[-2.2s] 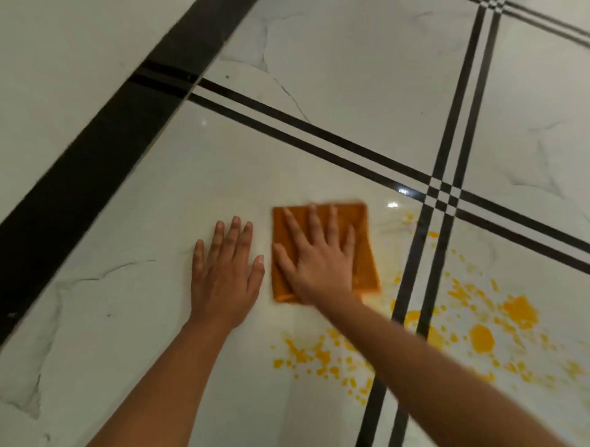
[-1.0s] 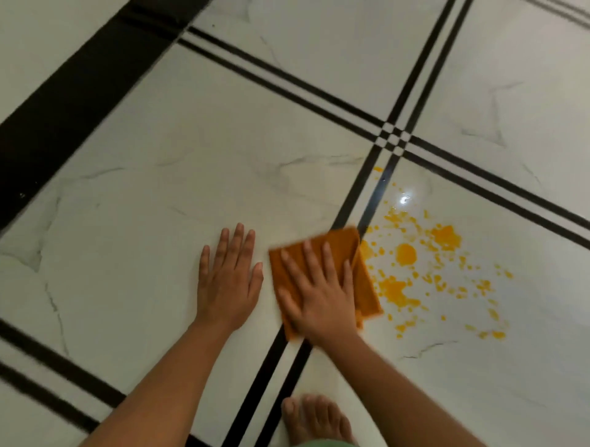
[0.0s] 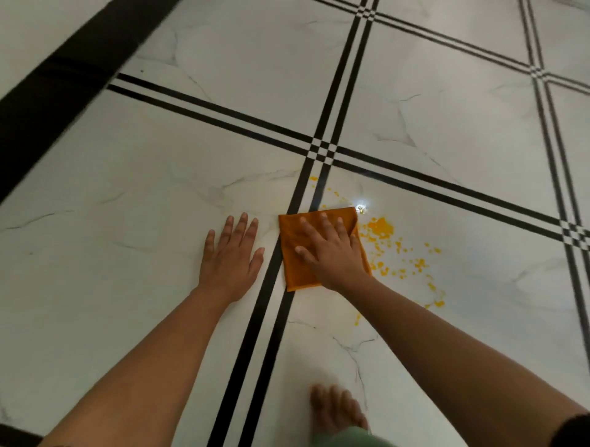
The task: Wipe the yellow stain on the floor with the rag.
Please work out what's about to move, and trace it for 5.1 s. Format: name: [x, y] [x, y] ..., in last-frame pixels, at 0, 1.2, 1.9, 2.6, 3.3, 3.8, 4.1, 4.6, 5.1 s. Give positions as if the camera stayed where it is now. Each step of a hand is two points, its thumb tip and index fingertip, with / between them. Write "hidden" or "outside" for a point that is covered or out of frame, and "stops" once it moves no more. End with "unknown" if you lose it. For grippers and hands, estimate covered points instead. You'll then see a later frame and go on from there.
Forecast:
orange rag: [323, 249] [325, 171] [371, 198] [425, 236] [403, 241] [353, 294] [345, 290] [344, 291] [394, 305]
left hand: [260, 245]/[253, 213] [352, 178]/[339, 144] [398, 215]/[404, 189] [451, 262]/[463, 235] [428, 268]/[438, 238] [361, 330]/[393, 310] [358, 325]/[386, 296] [301, 249]/[307, 222] [341, 236]/[342, 209]
right hand: [298, 244]/[305, 215] [384, 178]/[385, 162] [445, 244]/[450, 231] [481, 312]/[493, 303] [439, 311]/[448, 304] [430, 318]/[451, 307] [415, 317]/[431, 303] [299, 288]/[331, 257] [354, 305]/[371, 276]

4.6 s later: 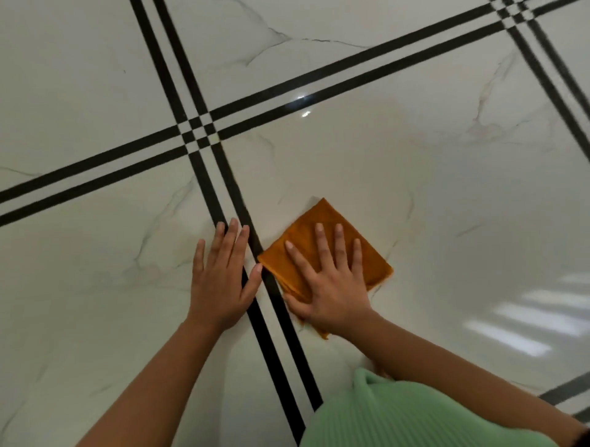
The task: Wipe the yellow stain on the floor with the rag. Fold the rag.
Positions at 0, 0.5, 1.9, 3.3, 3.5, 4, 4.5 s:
orange rag: [324, 265] [377, 243] [360, 93] outside hidden hidden hidden
left hand: [257, 262]/[243, 226] [284, 216]/[266, 184] [292, 129]/[275, 104] unknown
right hand: [284, 296]/[291, 242] [342, 272]/[340, 228] [318, 100]/[334, 62] outside unknown

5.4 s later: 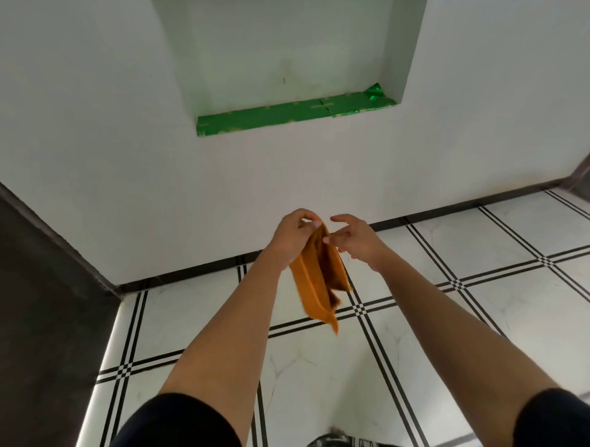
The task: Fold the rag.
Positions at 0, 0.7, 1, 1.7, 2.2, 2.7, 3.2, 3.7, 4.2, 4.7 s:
orange rag: [319, 274] [336, 290] [328, 281] [349, 264] [362, 237] [355, 249] [370, 241] [376, 244] [362, 230] [339, 221]
left hand: [317, 218]/[320, 218] [337, 249]/[343, 248] [320, 243]/[315, 236] [331, 232]/[328, 228] [349, 207]/[352, 200] [344, 191]/[347, 186] [339, 213]/[341, 208] [365, 237]/[363, 234] [346, 204]/[347, 203] [317, 176]/[324, 172]
right hand: [324, 236]/[328, 222] [325, 246]/[324, 246] [346, 232]/[331, 219] [342, 205]/[332, 203] [341, 185]/[340, 184] [343, 180]/[342, 175] [367, 182]/[364, 178] [369, 181]/[371, 186] [341, 173]/[339, 171] [368, 205]/[370, 203]

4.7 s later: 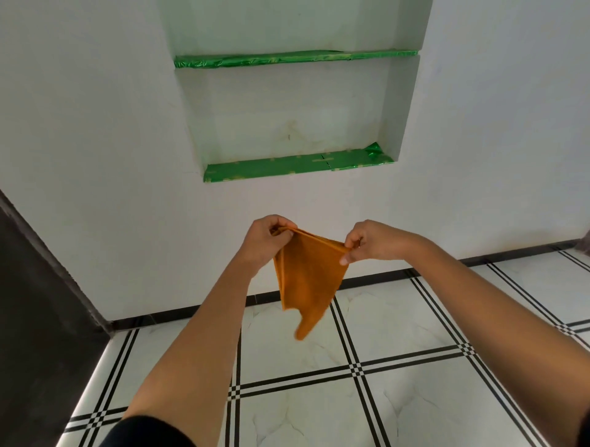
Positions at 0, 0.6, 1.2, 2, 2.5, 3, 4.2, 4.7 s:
orange rag: [309, 276] [307, 260] [295, 248] [293, 234] [295, 238] [299, 218] [302, 266] [449, 315]
left hand: [290, 230]/[297, 227] [289, 185]/[296, 178] [251, 183]/[253, 174] [259, 216]/[291, 232] [267, 209]/[256, 208] [277, 217]/[263, 185] [291, 233]/[286, 224] [415, 270]/[410, 270]
right hand: [337, 262]/[341, 259] [321, 229]/[316, 237] [311, 219]/[303, 218] [300, 194]/[302, 178] [321, 229]/[324, 205] [325, 186]/[324, 180] [294, 255]/[297, 245] [448, 288]/[451, 284]

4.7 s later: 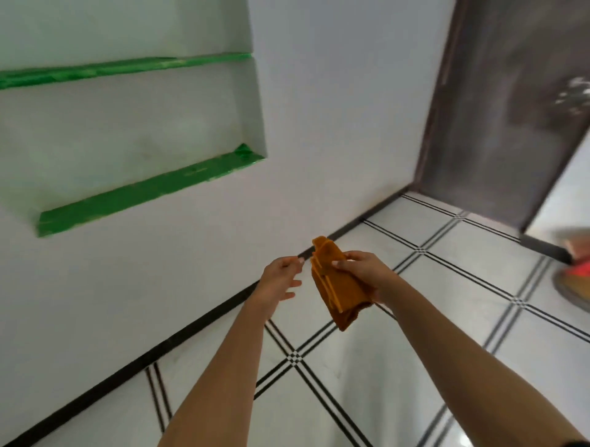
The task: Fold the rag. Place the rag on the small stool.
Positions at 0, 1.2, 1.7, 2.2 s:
orange rag: [339, 284] outside outside outside
left hand: [302, 257]/[300, 258] outside outside outside
right hand: [331, 263]/[334, 257] outside outside outside

